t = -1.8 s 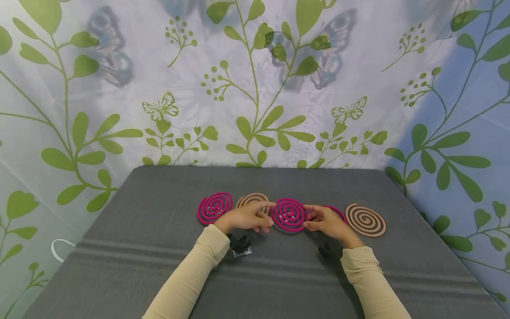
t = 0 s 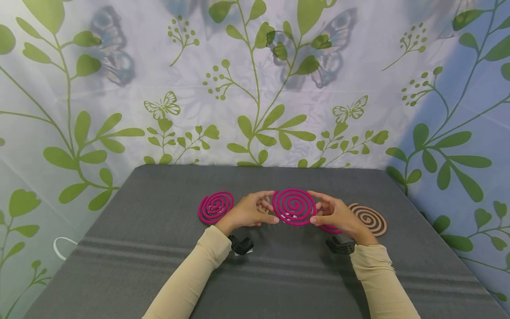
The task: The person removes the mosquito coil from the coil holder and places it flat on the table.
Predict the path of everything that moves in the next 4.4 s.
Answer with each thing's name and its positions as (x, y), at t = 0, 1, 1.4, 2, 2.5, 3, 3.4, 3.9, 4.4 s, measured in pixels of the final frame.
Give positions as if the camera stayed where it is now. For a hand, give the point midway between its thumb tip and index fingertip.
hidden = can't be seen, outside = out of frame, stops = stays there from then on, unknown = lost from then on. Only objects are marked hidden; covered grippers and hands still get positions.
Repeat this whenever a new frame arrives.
pink mosquito coil: (294, 206) (288, 214) (287, 222) (288, 233) (287, 238) (287, 242) stops
left hand: (279, 206) (275, 212) (274, 221) (272, 232) (272, 237) (271, 243) stops
right hand: (313, 206) (307, 214) (306, 223) (307, 232) (307, 236) (307, 240) stops

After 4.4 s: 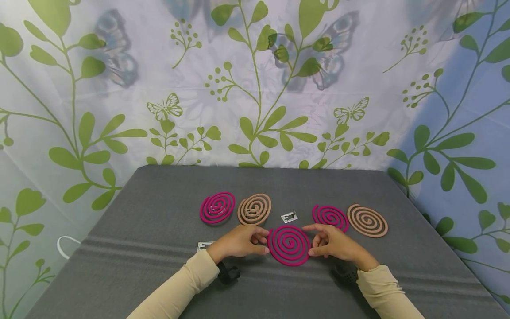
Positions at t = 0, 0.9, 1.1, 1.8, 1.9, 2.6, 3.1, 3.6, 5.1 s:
left hand: (272, 245) (267, 222) (264, 216) (248, 210) (247, 210) (246, 213) (245, 215) (245, 213) (252, 205)
right hand: (309, 242) (301, 228) (298, 226) (285, 215) (283, 213) (270, 205) (270, 209) (270, 209) (283, 205)

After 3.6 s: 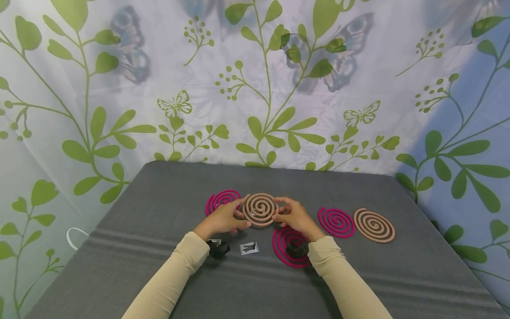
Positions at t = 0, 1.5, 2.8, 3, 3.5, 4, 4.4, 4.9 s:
tan mosquito coil: (260, 209) (271, 207) (295, 225) (299, 229) (307, 235) (317, 242) (324, 247) (335, 249)
left hand: (251, 213) (259, 205) (284, 222) (289, 226) (296, 233) (306, 239) (312, 244) (322, 247)
right hand: (277, 209) (290, 206) (314, 223) (317, 226) (324, 233) (334, 240) (341, 245) (353, 248)

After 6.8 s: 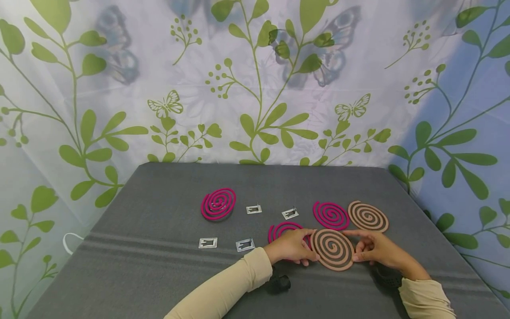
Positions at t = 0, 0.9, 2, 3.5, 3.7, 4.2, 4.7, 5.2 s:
left hand: (322, 246) (320, 246) (316, 246) (255, 202) (248, 197) (225, 185) (215, 186) (207, 191)
right hand: (351, 246) (353, 242) (343, 231) (290, 216) (283, 214) (267, 211) (257, 208) (249, 203)

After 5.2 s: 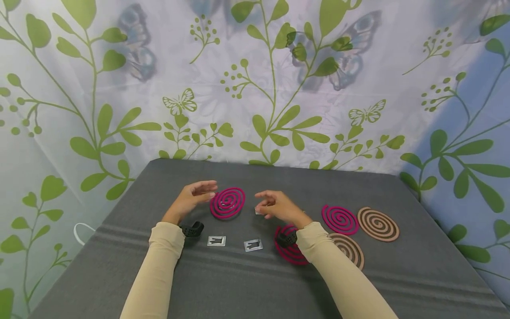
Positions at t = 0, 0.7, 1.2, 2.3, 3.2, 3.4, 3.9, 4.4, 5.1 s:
pink mosquito coil: (227, 203) (227, 203) (227, 203) (227, 202) (230, 193) (233, 192) (241, 191) (251, 192) (269, 198)
left hand: (217, 190) (213, 196) (213, 201) (214, 203) (218, 194) (221, 193) (229, 191) (238, 190) (256, 196)
right hand: (259, 204) (249, 198) (244, 198) (244, 199) (250, 190) (253, 190) (261, 191) (272, 192) (290, 198)

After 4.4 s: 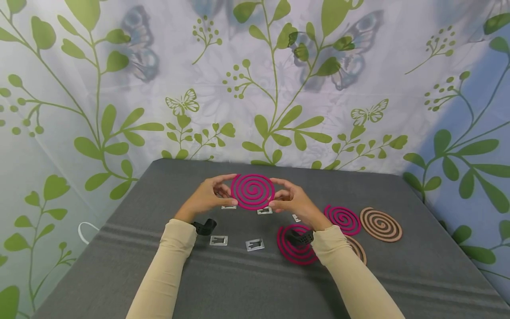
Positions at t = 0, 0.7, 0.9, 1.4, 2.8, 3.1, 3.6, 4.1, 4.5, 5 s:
pink mosquito coil: (253, 191) (271, 198) (275, 199) (285, 204) (322, 224) (335, 227) (351, 233) (366, 239) (375, 245) (384, 251)
left hand: (240, 190) (258, 195) (262, 197) (273, 202) (311, 222) (323, 225) (338, 231) (352, 236) (362, 241) (370, 248)
right hand: (274, 192) (292, 198) (296, 200) (307, 205) (344, 225) (355, 229) (374, 235) (388, 241) (399, 246) (410, 252)

